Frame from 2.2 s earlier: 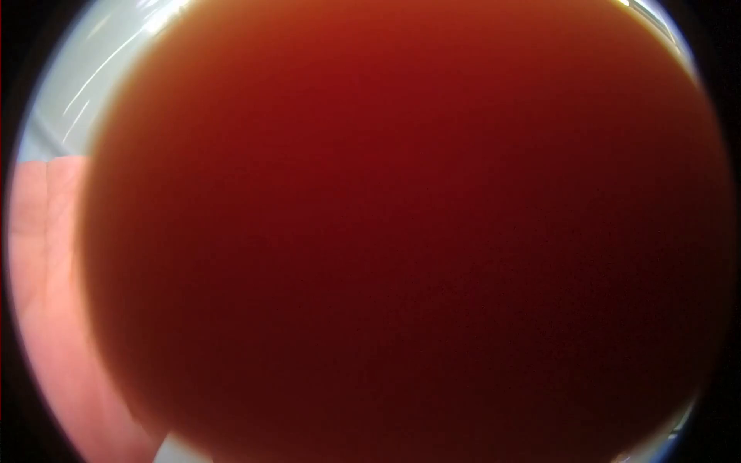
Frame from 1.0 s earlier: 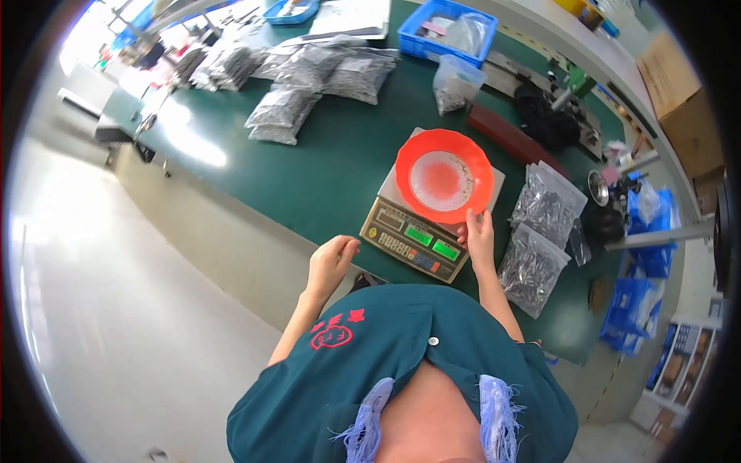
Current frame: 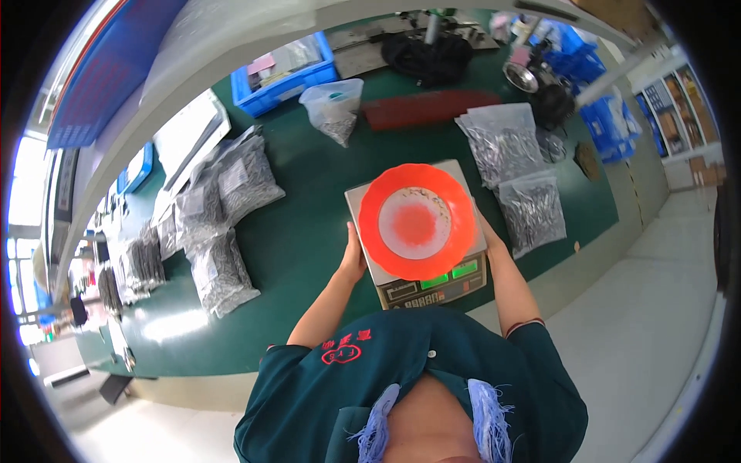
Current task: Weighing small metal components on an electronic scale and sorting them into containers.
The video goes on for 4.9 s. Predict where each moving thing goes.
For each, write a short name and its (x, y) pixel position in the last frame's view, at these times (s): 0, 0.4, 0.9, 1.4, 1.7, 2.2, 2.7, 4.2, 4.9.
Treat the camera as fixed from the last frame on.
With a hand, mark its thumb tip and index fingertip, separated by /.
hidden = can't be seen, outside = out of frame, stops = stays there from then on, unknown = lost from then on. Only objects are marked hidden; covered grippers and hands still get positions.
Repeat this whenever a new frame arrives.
electronic weighing scale: (419, 243) (409, 270) (501, 328) (562, 337) (593, 306) (629, 277) (658, 241) (672, 142) (653, 91)
orange plastic bowl: (417, 221) (409, 259) (509, 324) (572, 337) (603, 303) (637, 274) (662, 239) (672, 140) (652, 90)
left hand: (350, 222)/(373, 221) (364, 219)/(387, 216) (479, 280)/(485, 276) (571, 287)/(571, 288) (599, 256)/(597, 261) (630, 235)/(626, 242) (663, 209)/(660, 215) (667, 121)/(666, 124) (643, 77)/(641, 79)
right hand: (471, 198)/(447, 200) (475, 251)/(454, 252) (556, 345)/(541, 328) (589, 371)/(583, 353) (614, 342)/(607, 327) (647, 309)/(639, 298) (668, 265)/(661, 257) (681, 153)/(676, 149) (663, 95)/(657, 93)

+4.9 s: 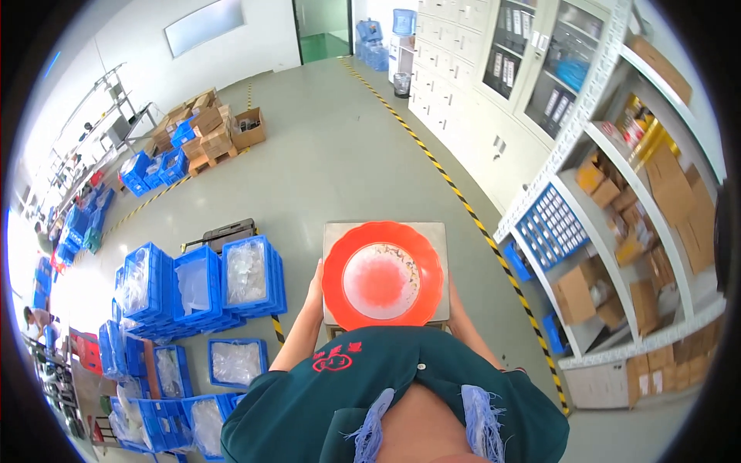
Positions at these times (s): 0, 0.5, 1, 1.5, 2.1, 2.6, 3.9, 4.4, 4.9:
electronic weighing scale: (384, 279) (374, 172) (337, 123) (323, 92) (299, 79) (286, 69) (242, 67) (221, 71) (196, 84)
orange plastic bowl: (382, 277) (373, 171) (335, 123) (321, 92) (297, 80) (285, 69) (242, 68) (221, 71) (197, 84)
left hand: (319, 261)/(337, 261) (323, 166)/(335, 171) (301, 124)/(309, 127) (294, 93)/(299, 96) (275, 81)/(280, 84) (265, 71)/(269, 73) (228, 73)/(232, 74) (208, 76)/(211, 78) (188, 92)/(190, 92)
right hand: (446, 267)/(427, 266) (419, 157)/(405, 163) (370, 107)/(361, 116) (349, 80)/(341, 88) (319, 69)/(313, 75) (302, 60)/(297, 66) (250, 59)/(248, 64) unknown

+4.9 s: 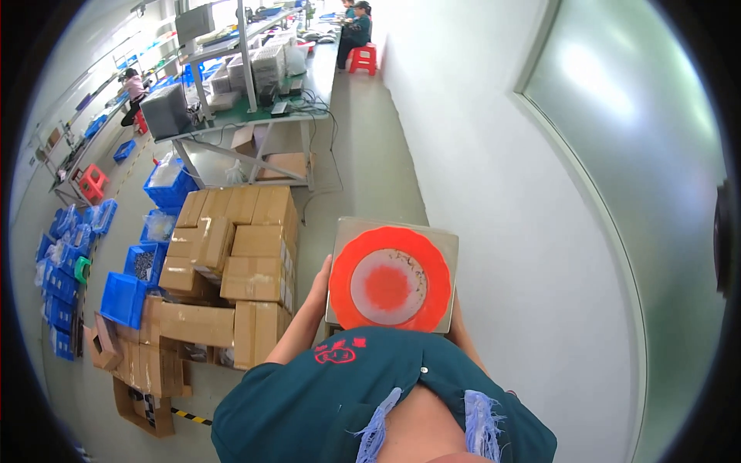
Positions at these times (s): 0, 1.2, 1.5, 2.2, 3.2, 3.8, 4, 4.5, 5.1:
electronic weighing scale: (391, 279) (389, 101) (388, 74) (366, 50) (340, 52) (335, 50) (335, 50) (332, 49) (318, 61)
orange plastic bowl: (389, 282) (388, 102) (389, 72) (365, 48) (337, 50) (334, 47) (334, 47) (331, 48) (312, 60)
red tray of metal parts: hidden (307, 47) (307, 47) (307, 47) (307, 47) (305, 50) (304, 53) (314, 61) (325, 72)
flat clear plastic bags: hidden hidden (308, 46) (308, 46) (308, 46) (307, 50) (306, 53) (315, 61) (326, 72)
left hand: (328, 256)/(348, 261) (350, 104)/(358, 110) (357, 76)/(366, 83) (341, 56)/(346, 61) (326, 60)/(328, 63) (312, 67)/(315, 73) (311, 71)/(312, 74) (325, 77)/(326, 78) (337, 81)/(340, 82)

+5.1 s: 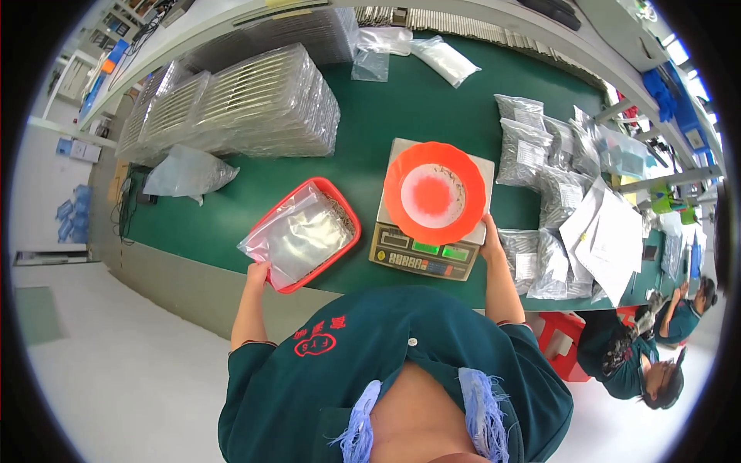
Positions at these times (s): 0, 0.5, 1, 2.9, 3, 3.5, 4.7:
electronic weighing scale: (432, 214) (424, 201) (427, 206) (432, 200) stops
orange plastic bowl: (434, 193) (423, 181) (428, 181) (434, 178) stops
red tray of metal parts: (304, 235) (301, 232) (299, 221) stops
flat clear plastic bags: (296, 236) (292, 232) (291, 221) (298, 220) stops
left hand: (267, 261)/(267, 268) (261, 254)/(259, 258) (261, 227)/(252, 229) (376, 258)/(372, 241) (377, 275)/(377, 261) (371, 291)/(374, 287) (350, 306)/(351, 290)
right hand: (482, 212)/(475, 204) (477, 192)/(469, 185) (484, 216)/(489, 211) (477, 212)/(491, 206) (475, 219)/(490, 212) (450, 265)/(452, 256) (427, 284)/(450, 257)

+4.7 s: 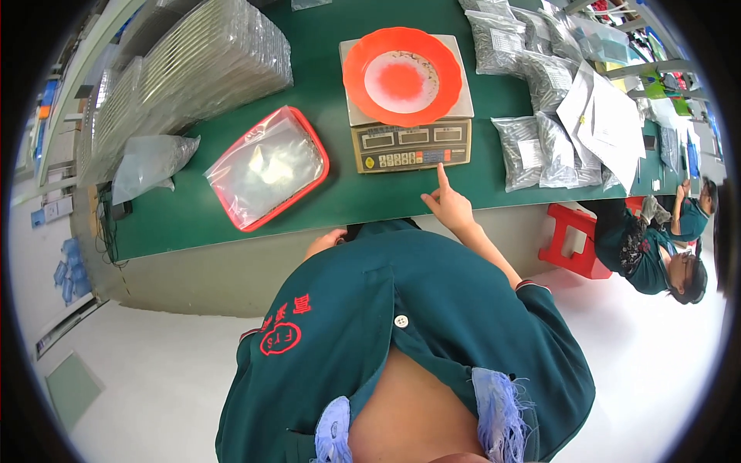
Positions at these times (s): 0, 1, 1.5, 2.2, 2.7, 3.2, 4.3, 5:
flat clear plastic bags: (264, 169) (278, 167) (271, 166) (276, 22) (316, 52) stops
left hand: (347, 247)/(344, 230) (239, 189)/(225, 190) (223, 165)/(216, 161) (240, 55)/(234, 57) (273, 167)/(274, 156) (292, 252)/(309, 247) (283, 162)/(281, 159) (283, 177)/(281, 172)
right hand: (424, 200)/(443, 165) (347, 202)/(346, 195) (339, 203)/(339, 198) (347, 193)/(344, 188) unknown

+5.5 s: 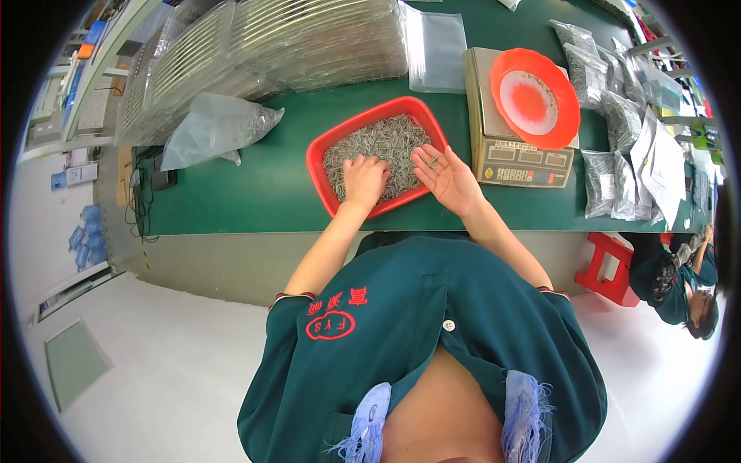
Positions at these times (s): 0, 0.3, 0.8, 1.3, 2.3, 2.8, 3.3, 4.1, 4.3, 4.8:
left hand: (387, 174)/(384, 171) (404, 167)/(404, 161) (383, 181)/(378, 171) (378, 160)/(378, 159) (386, 170)/(384, 166) (389, 170)/(386, 166) (394, 161)/(391, 159) (383, 175)/(381, 172) (376, 168)/(375, 165) (384, 160)/(382, 153)
right hand: (449, 146)/(424, 146) (444, 146)/(420, 148) (563, 119)/(542, 109) (468, 130)/(451, 126) (450, 146)/(427, 146) (449, 153)/(427, 154) (449, 153)/(426, 155) (547, 92)/(537, 89) (482, 105)/(478, 97) (425, 149)/(402, 153)

